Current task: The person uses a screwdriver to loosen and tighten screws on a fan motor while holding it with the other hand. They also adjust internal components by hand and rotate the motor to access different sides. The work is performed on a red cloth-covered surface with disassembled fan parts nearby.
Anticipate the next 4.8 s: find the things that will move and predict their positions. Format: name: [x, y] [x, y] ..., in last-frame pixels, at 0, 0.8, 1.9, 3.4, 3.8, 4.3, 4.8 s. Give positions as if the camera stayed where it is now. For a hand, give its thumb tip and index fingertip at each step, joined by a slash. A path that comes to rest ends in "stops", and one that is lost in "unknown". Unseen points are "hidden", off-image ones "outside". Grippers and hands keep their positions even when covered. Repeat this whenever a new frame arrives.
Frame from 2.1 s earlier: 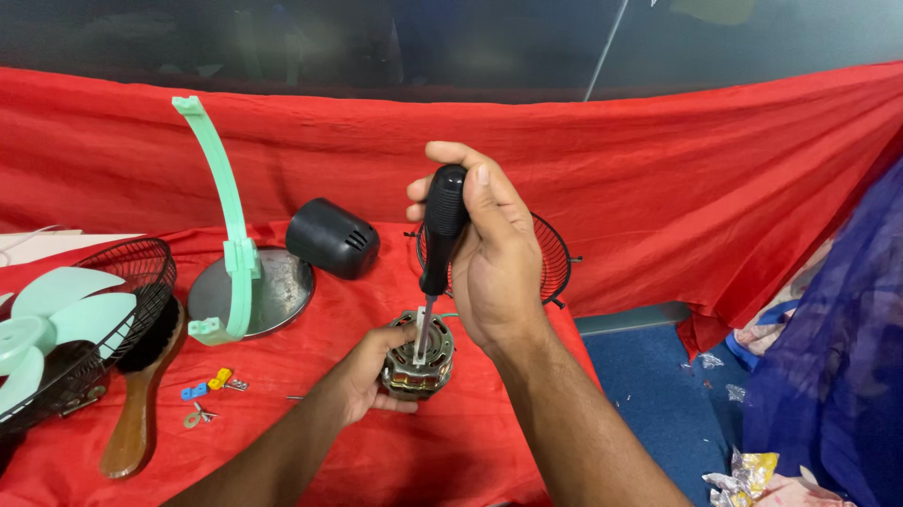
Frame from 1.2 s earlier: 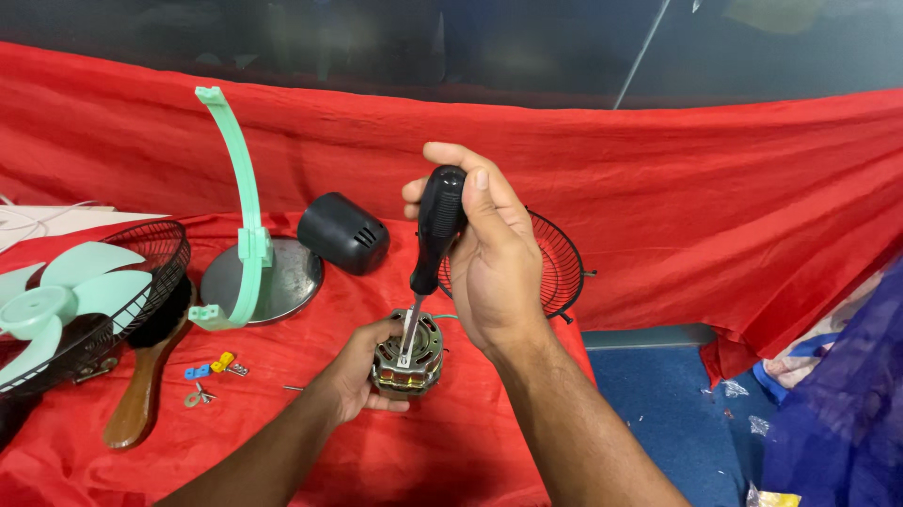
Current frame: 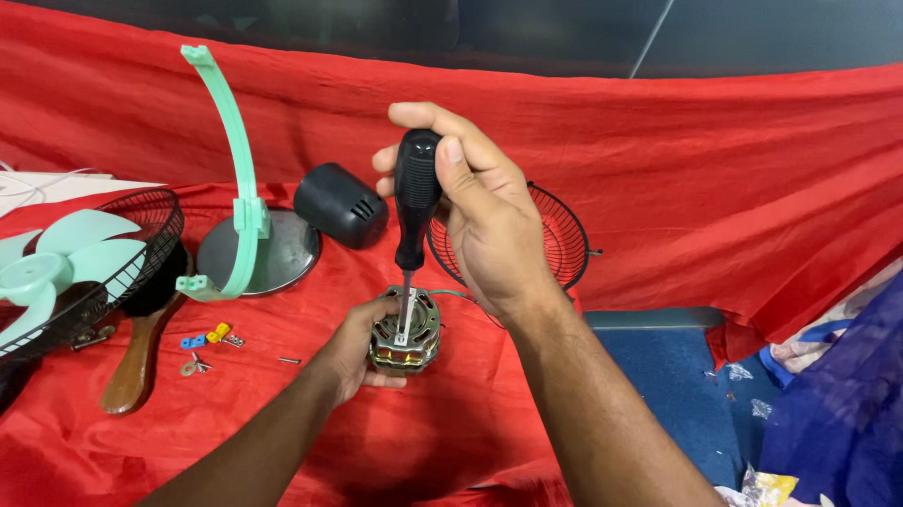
black-handled screwdriver: [412, 234] [425, 236] stops
right hand: [449, 140]/[398, 112] [465, 139]/[422, 123] [480, 127]/[420, 106] [441, 133]/[430, 117] [467, 128]/[439, 115] [487, 122]/[430, 106] [451, 141]/[428, 114]

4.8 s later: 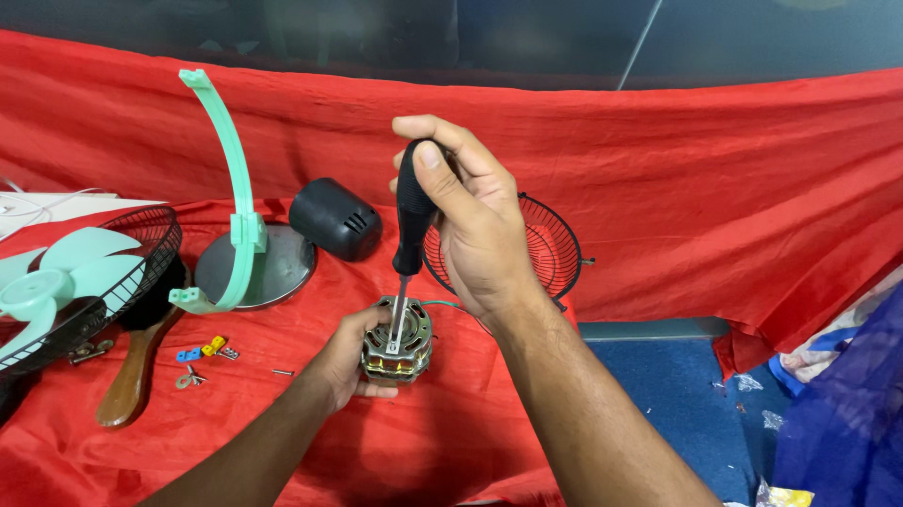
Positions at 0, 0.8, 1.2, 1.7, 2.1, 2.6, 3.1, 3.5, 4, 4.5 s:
right hand: [425, 151]/[405, 125] [445, 151]/[417, 116] [416, 155]/[407, 133] [433, 147]/[401, 128] [442, 149]/[397, 132] [402, 155]/[387, 135] [424, 149]/[403, 134] [438, 139]/[385, 128] [419, 148]/[387, 123] [410, 153]/[388, 135]

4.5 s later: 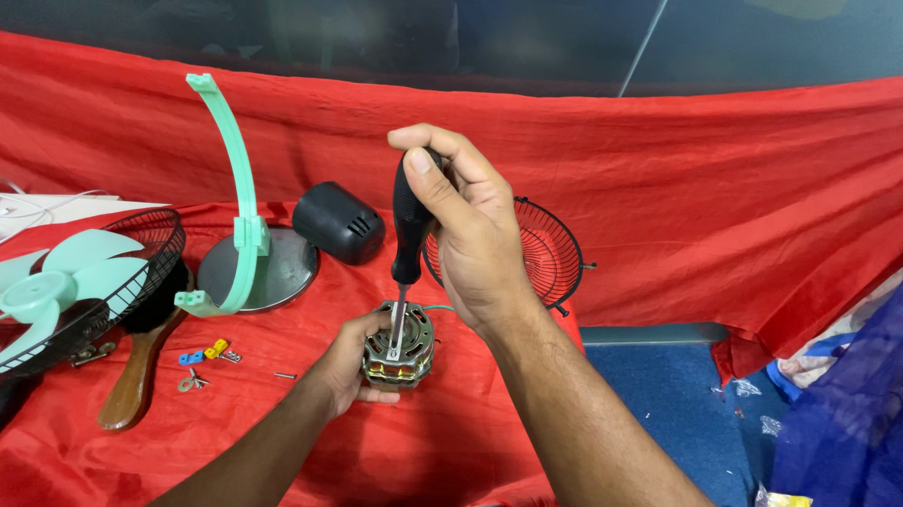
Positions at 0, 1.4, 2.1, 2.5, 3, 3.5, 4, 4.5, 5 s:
black-handled screwdriver: [408, 251] [415, 250] [421, 251] [484, 247] [473, 361] [450, 340] [478, 379] stops
right hand: [416, 158]/[394, 140] [457, 148]/[401, 137] [472, 147]/[408, 143] [536, 150]/[493, 151] [446, 309]/[459, 278] [452, 357]/[449, 333] [442, 316]/[440, 314] [394, 302]/[410, 304] [413, 308]/[399, 303]

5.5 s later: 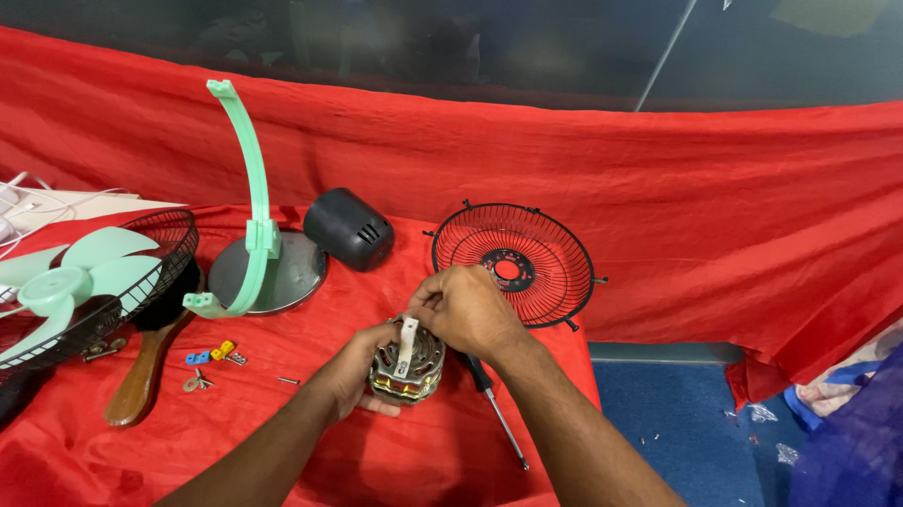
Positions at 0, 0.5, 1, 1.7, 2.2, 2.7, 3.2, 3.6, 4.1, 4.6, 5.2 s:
right hand: [419, 311]/[416, 307] [427, 314]/[399, 294] [423, 315]/[412, 308] [421, 312]/[408, 301] [417, 312]/[409, 309] [420, 319]/[409, 313] [422, 317]/[406, 311] [426, 315]/[413, 313] [423, 315]/[407, 309] [428, 322]/[410, 303] [423, 316]/[413, 303]

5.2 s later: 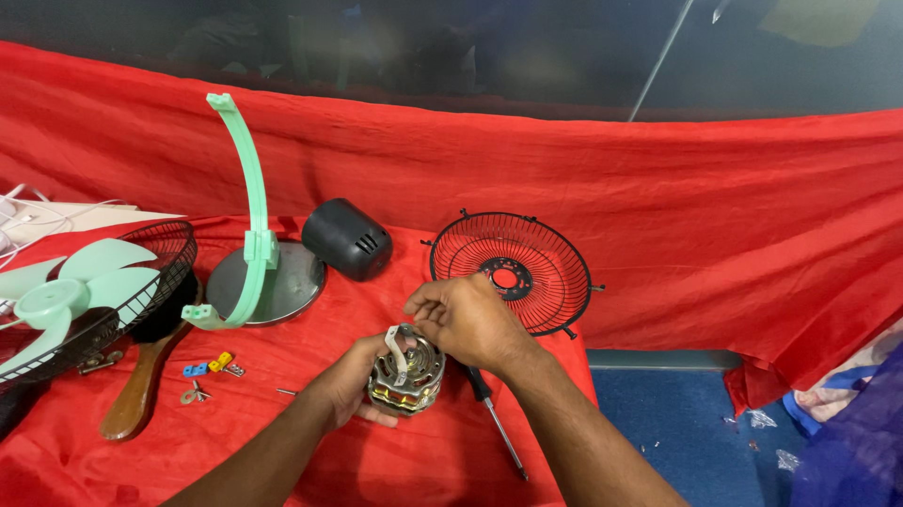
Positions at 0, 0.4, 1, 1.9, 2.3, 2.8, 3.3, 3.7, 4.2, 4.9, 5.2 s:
right hand: [422, 323]/[411, 311] [421, 332]/[402, 309] [422, 325]/[412, 320] [430, 320]/[412, 310] [428, 326]/[410, 302] [423, 323]/[439, 322] [437, 325]/[423, 322] [418, 326]/[443, 328] [428, 328]/[441, 319] [433, 342]/[429, 334] [428, 326]/[452, 336]

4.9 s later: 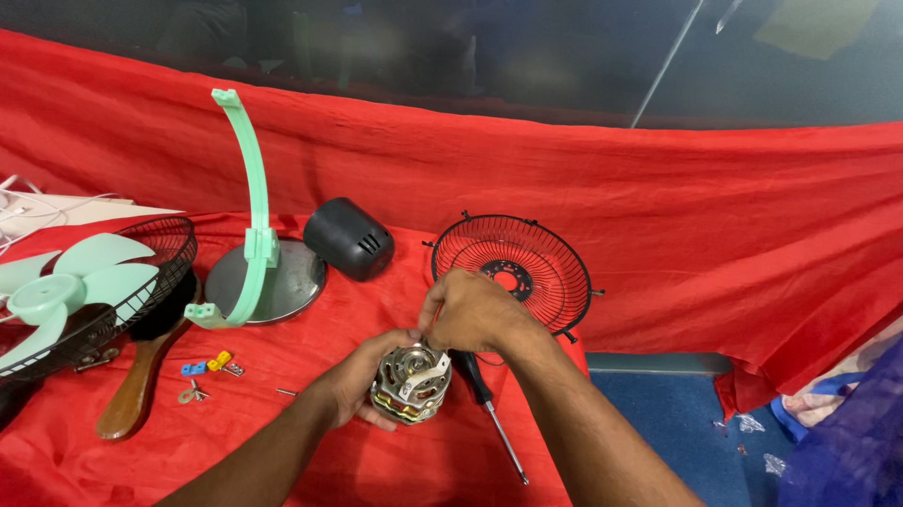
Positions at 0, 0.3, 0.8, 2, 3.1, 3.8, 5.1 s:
left hand: [412, 331]/[433, 361] [409, 331]/[430, 358] [408, 333]/[430, 353] [392, 315]/[427, 359] [410, 327]/[429, 347] [416, 328]/[430, 351] [418, 324]/[431, 354]
right hand: [440, 343]/[436, 335] [435, 327]/[458, 337] [427, 340]/[444, 328] [422, 347]/[421, 324] [424, 323]/[420, 315] [429, 323]/[431, 321] [434, 322]/[431, 322]

